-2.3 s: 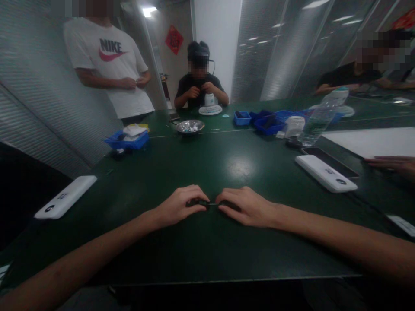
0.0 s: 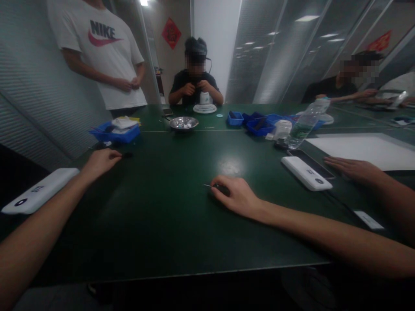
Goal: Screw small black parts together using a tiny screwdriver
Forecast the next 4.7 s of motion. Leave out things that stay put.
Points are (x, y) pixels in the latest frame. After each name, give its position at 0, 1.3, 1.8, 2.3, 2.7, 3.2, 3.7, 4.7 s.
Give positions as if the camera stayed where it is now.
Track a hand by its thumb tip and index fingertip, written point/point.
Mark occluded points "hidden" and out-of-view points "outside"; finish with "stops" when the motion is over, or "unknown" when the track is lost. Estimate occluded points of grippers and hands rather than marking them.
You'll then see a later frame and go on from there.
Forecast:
small black plastic part: (127, 155) (127, 155) (127, 155) (127, 155) (127, 155) (127, 155) (128, 155) (191, 168)
left hand: (121, 159)/(121, 156) (130, 154)/(127, 151) (130, 153)/(127, 151) (128, 155)/(123, 153) (123, 158)/(126, 153) (127, 162)/(129, 159) (127, 156)/(126, 157) (189, 172)/(191, 170)

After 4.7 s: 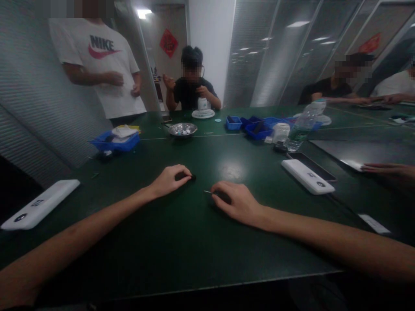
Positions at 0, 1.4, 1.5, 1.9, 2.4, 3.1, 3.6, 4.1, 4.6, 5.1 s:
small black plastic part: (191, 177) (202, 194) (203, 195) (179, 166) (134, 156) (136, 157) (136, 157) (136, 157) (136, 157) hidden
left hand: (190, 180)/(192, 178) (202, 198)/(203, 194) (202, 200)/(205, 195) (178, 170)/(180, 165) (133, 157)/(131, 156) (122, 161)/(122, 160) (135, 153)/(128, 161) (133, 152)/(121, 166) (136, 156)/(133, 157) (139, 158)/(135, 162)

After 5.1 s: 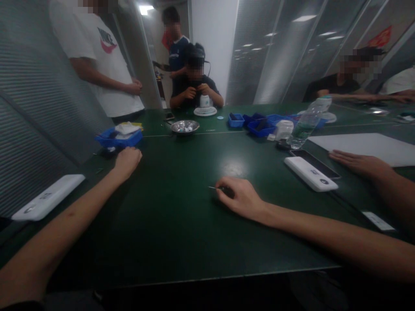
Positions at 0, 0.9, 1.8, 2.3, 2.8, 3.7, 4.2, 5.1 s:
small black plastic part: hidden hidden (202, 191) (200, 191) (206, 192) (207, 193) (162, 155) (147, 155)

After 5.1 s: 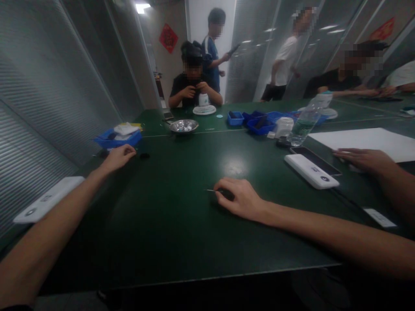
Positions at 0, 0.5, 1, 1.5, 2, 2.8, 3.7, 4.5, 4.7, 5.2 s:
small black plastic part: (145, 156) (145, 156) (145, 156) (145, 156) (145, 156) (154, 157) (202, 193) (204, 195) stops
left hand: (136, 155)/(135, 153) (145, 154)/(145, 151) (146, 156)/(146, 153) (146, 156)/(145, 153) (147, 156)/(144, 155) (157, 158)/(157, 157) (205, 197)/(210, 189) (209, 202)/(215, 189) (208, 202)/(216, 187) (209, 205)/(217, 186)

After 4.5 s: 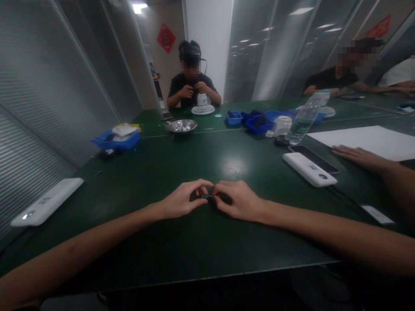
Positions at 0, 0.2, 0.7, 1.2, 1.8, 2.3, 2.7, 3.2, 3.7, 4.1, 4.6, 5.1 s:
small black plastic part: (203, 195) (203, 196) (203, 197) (202, 190) (166, 160) (136, 154) stops
left hand: (208, 201)/(214, 188) (207, 202)/(215, 187) (208, 205)/(216, 186) (206, 197)/(208, 182) (168, 162)/(169, 158) (132, 154)/(134, 152) (128, 157)/(126, 156) (121, 160)/(121, 156) (120, 159)/(117, 162) (120, 159)/(118, 160) (133, 153)/(131, 152) (139, 155)/(139, 154)
right hand: (218, 200)/(216, 199) (217, 200)/(214, 198) (216, 202)/(210, 198) (219, 191)/(219, 190) stops

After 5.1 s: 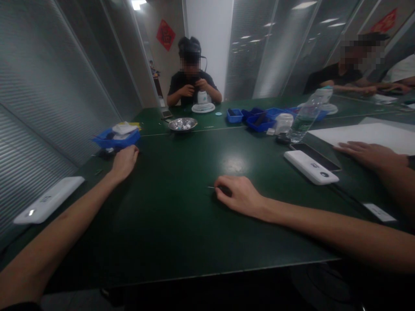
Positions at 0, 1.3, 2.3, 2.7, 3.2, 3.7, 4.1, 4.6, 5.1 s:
small black plastic part: (138, 154) (138, 154) hidden hidden (161, 156) (198, 183) (202, 187) stops
left hand: (139, 153)/(139, 152) (139, 152)/(137, 152) (137, 158)/(140, 155) (140, 155)/(138, 153) (162, 158)/(163, 157) (200, 186)/(204, 180) (202, 188)/(207, 183) stops

